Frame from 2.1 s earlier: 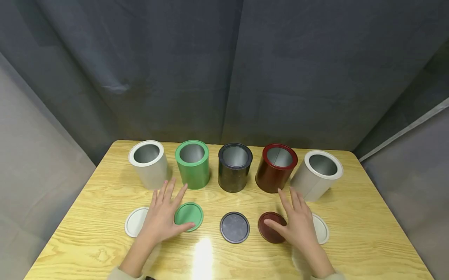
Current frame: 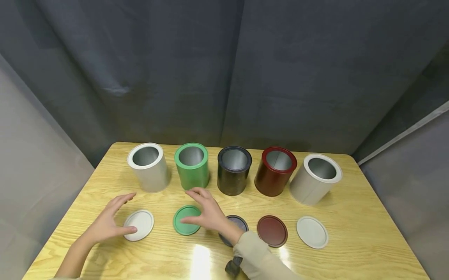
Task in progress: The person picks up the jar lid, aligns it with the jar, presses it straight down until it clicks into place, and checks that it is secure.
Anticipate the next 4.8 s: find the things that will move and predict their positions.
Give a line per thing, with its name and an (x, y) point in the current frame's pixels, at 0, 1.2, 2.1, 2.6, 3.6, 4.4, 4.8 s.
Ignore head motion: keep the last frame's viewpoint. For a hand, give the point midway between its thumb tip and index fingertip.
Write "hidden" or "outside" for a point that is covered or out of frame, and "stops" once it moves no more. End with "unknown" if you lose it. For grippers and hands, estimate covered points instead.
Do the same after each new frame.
white round jar lid: (139, 225) (139, 225) (139, 225) (141, 225) (141, 219) (139, 211) (139, 207)
left hand: (146, 209) (138, 220) (140, 223) (141, 223) (140, 219) (138, 211) (137, 207)
right hand: (191, 203) (159, 213) (159, 222) (158, 221) (157, 216) (156, 208) (157, 204)

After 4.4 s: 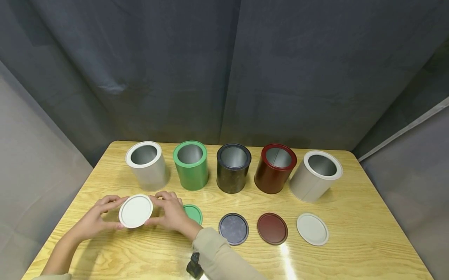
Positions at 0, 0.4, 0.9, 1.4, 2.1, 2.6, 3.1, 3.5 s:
white round jar lid: (136, 211) (136, 206) (135, 197) (136, 188) (134, 178) (135, 170) (136, 164) (137, 158)
left hand: (137, 210) (136, 206) (132, 199) (132, 191) (133, 184) (136, 175) (136, 169) (138, 161)
right hand: (156, 207) (156, 203) (155, 195) (156, 186) (155, 177) (155, 170) (155, 165) (156, 160)

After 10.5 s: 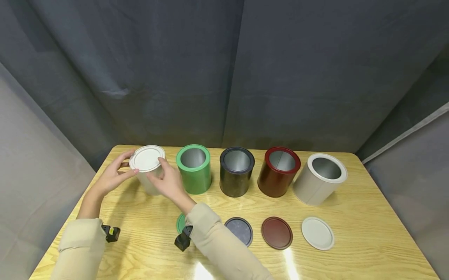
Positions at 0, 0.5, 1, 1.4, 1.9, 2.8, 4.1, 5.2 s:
left hand: (145, 160) (139, 166) (142, 177) (148, 184) (156, 193) (176, 206) (189, 213) (192, 216)
right hand: (162, 165) (162, 174) (166, 180) (170, 186) (180, 193) (195, 202) (209, 209) (208, 216)

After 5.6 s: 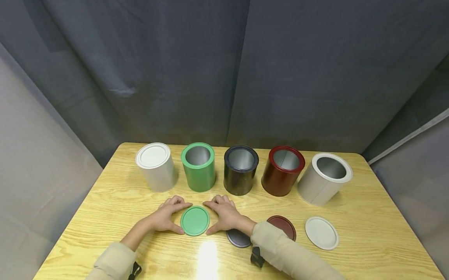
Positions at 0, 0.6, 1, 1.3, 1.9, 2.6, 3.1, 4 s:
green round jar lid: (195, 221) (195, 220) (196, 219) (197, 218) (196, 215) (195, 210) (194, 203) (193, 193)
left hand: (196, 216) (197, 216) (197, 215) (198, 214) (196, 211) (192, 207) (189, 201) (189, 194)
right hand: (211, 215) (210, 215) (210, 215) (211, 214) (211, 211) (210, 207) (209, 202) (209, 191)

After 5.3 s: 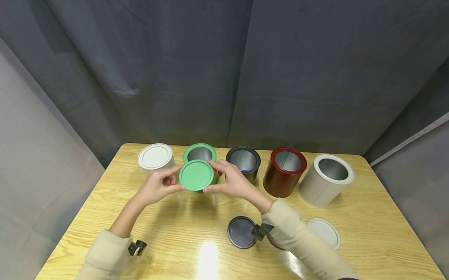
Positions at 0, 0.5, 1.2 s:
green round jar lid: (196, 175) (200, 167) (200, 155)
left hand: (192, 177) (195, 169) (197, 157)
right hand: (212, 175) (216, 166) (215, 155)

